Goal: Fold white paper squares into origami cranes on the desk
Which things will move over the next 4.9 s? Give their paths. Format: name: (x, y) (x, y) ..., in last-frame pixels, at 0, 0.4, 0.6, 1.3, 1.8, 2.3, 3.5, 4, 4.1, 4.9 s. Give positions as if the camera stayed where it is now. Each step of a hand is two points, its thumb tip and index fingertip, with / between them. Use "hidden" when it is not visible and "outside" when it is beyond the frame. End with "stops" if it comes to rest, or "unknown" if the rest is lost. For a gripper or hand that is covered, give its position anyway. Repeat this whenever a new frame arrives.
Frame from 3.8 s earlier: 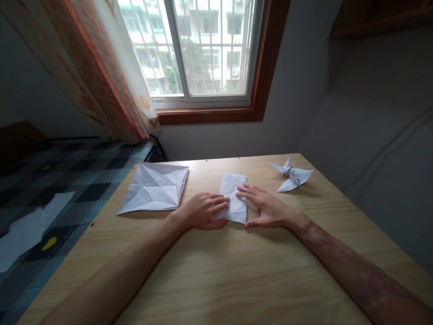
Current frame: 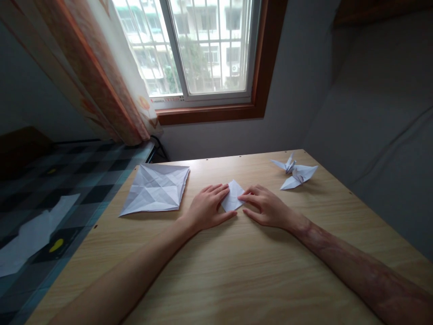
white origami paper sheet: (233, 196) (236, 200) (235, 198) (239, 202) (237, 198) (242, 203) (232, 203) (232, 200) (232, 200) (237, 199)
left hand: (236, 214)/(233, 192) (231, 215)/(237, 199) (230, 211)/(236, 205) (226, 196)/(229, 197) (224, 193)/(221, 196) (232, 208)/(237, 203) (230, 202)/(234, 189) (229, 202)/(226, 190) (229, 202)/(224, 193) (235, 218)/(240, 208)
right hand: (244, 211)/(237, 200) (244, 212)/(237, 196) (243, 208)/(239, 202) (255, 188)/(253, 191) (253, 183)/(255, 179) (249, 193)/(248, 192) (235, 221)/(231, 193) (239, 214)/(236, 190) (238, 213)/(238, 189) (248, 199)/(245, 192)

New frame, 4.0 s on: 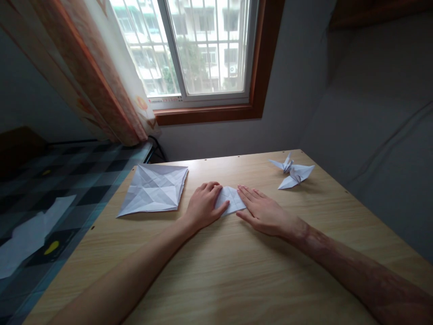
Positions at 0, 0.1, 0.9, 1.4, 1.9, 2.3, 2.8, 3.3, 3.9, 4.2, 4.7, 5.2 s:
white origami paper sheet: (231, 200) (231, 200) (236, 199) (232, 199) (233, 195) (235, 190) (236, 188) (240, 201) (235, 200) stops
left hand: (228, 202)/(225, 190) (228, 202)/(223, 193) (234, 218)/(239, 208) (239, 229)/(232, 207) (227, 215)/(224, 209) (219, 205)/(221, 206) (228, 187)/(226, 195) (225, 201)/(222, 199) (226, 205)/(234, 198) (225, 205)/(233, 192) stops
right hand: (237, 214)/(235, 191) (237, 213)/(236, 190) (246, 199)/(243, 192) (245, 203)/(242, 198) (245, 206)/(239, 199) (243, 209)/(236, 197) (251, 185)/(255, 178) (248, 193)/(252, 178) (249, 201)/(232, 193) (242, 213)/(230, 194) (235, 235)/(228, 202) (244, 226)/(241, 199)

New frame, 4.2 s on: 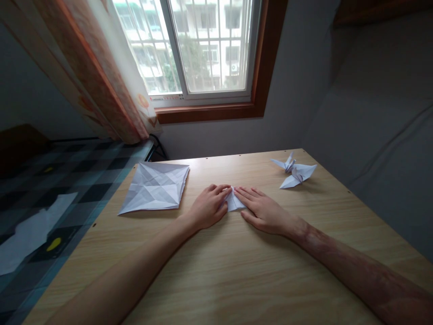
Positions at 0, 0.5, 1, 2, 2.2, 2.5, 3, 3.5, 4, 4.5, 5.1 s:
white origami paper sheet: (234, 200) (233, 199) (235, 199) (235, 200) (235, 200) (233, 197) (233, 197) (234, 200) (225, 190) (237, 199) (237, 201)
left hand: (226, 204)/(234, 191) (225, 204)/(233, 189) (227, 204)/(233, 188) (235, 211)/(232, 196) (234, 210)/(232, 198) (228, 206)/(229, 204) (225, 202)/(226, 203) (230, 197)/(233, 199) (217, 186)/(214, 191) (236, 200)/(229, 205) (226, 195)/(225, 193)
right hand: (243, 212)/(231, 192) (236, 234)/(230, 201) (245, 225)/(243, 198) (251, 213)/(251, 206) (250, 214)/(245, 206) (246, 205)/(246, 204) (243, 200)/(241, 191) (234, 206)/(240, 190) (234, 207)/(242, 192) (234, 213)/(238, 192) (246, 198)/(244, 194)

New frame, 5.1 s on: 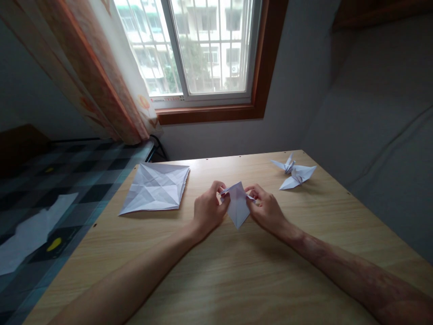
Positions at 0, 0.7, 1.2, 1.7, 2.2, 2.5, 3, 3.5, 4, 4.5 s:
left hand: (226, 196)/(225, 193) (228, 195)/(229, 195) (232, 206)/(242, 202) (232, 207)/(235, 192) (231, 203)/(232, 193) (236, 212)/(237, 194) (235, 208)/(236, 199) (227, 198)/(229, 198) (234, 207)/(228, 191) (229, 204)/(232, 191)
right hand: (246, 199)/(244, 195) (253, 193)/(244, 194) (248, 198)/(245, 193) (246, 202)/(244, 194) (246, 200)/(242, 193) (247, 197)/(243, 192) (250, 200)/(245, 191) (250, 199)/(244, 198) (247, 198)/(247, 203) (247, 199)/(244, 199)

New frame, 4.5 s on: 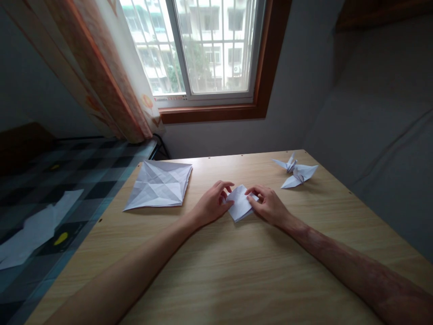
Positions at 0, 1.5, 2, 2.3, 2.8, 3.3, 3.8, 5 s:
left hand: (231, 202)/(234, 189) (233, 198)/(233, 201) (237, 213)/(236, 208) (232, 210)/(237, 211) (238, 209)/(234, 205) (240, 218)/(241, 205) (235, 207)/(235, 206) (234, 207)/(240, 189)
right hand: (249, 197)/(246, 197) (249, 197)/(247, 199) (257, 196)/(245, 197) (255, 193)/(247, 195) (249, 198)/(247, 186) (249, 194)/(251, 194) (248, 199)/(247, 195) (244, 212)/(233, 197)

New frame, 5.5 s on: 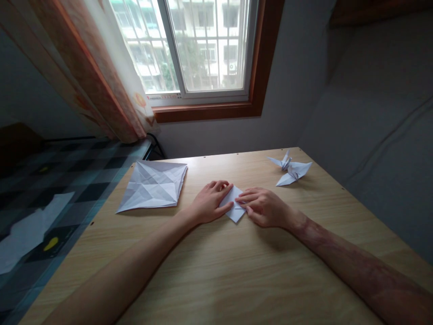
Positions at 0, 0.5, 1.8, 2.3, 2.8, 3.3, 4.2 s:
left hand: (233, 204)/(237, 187) (233, 205)/(236, 187) (227, 200)/(229, 193) (226, 199)/(232, 190) (229, 204)/(233, 187) (232, 203)/(230, 199) (228, 208)/(240, 207)
right hand: (248, 211)/(236, 212) (250, 212)/(252, 221) (239, 209)/(233, 203) (240, 203)/(234, 202) (240, 204)/(231, 199) (242, 205)/(238, 203) (244, 201)/(234, 186)

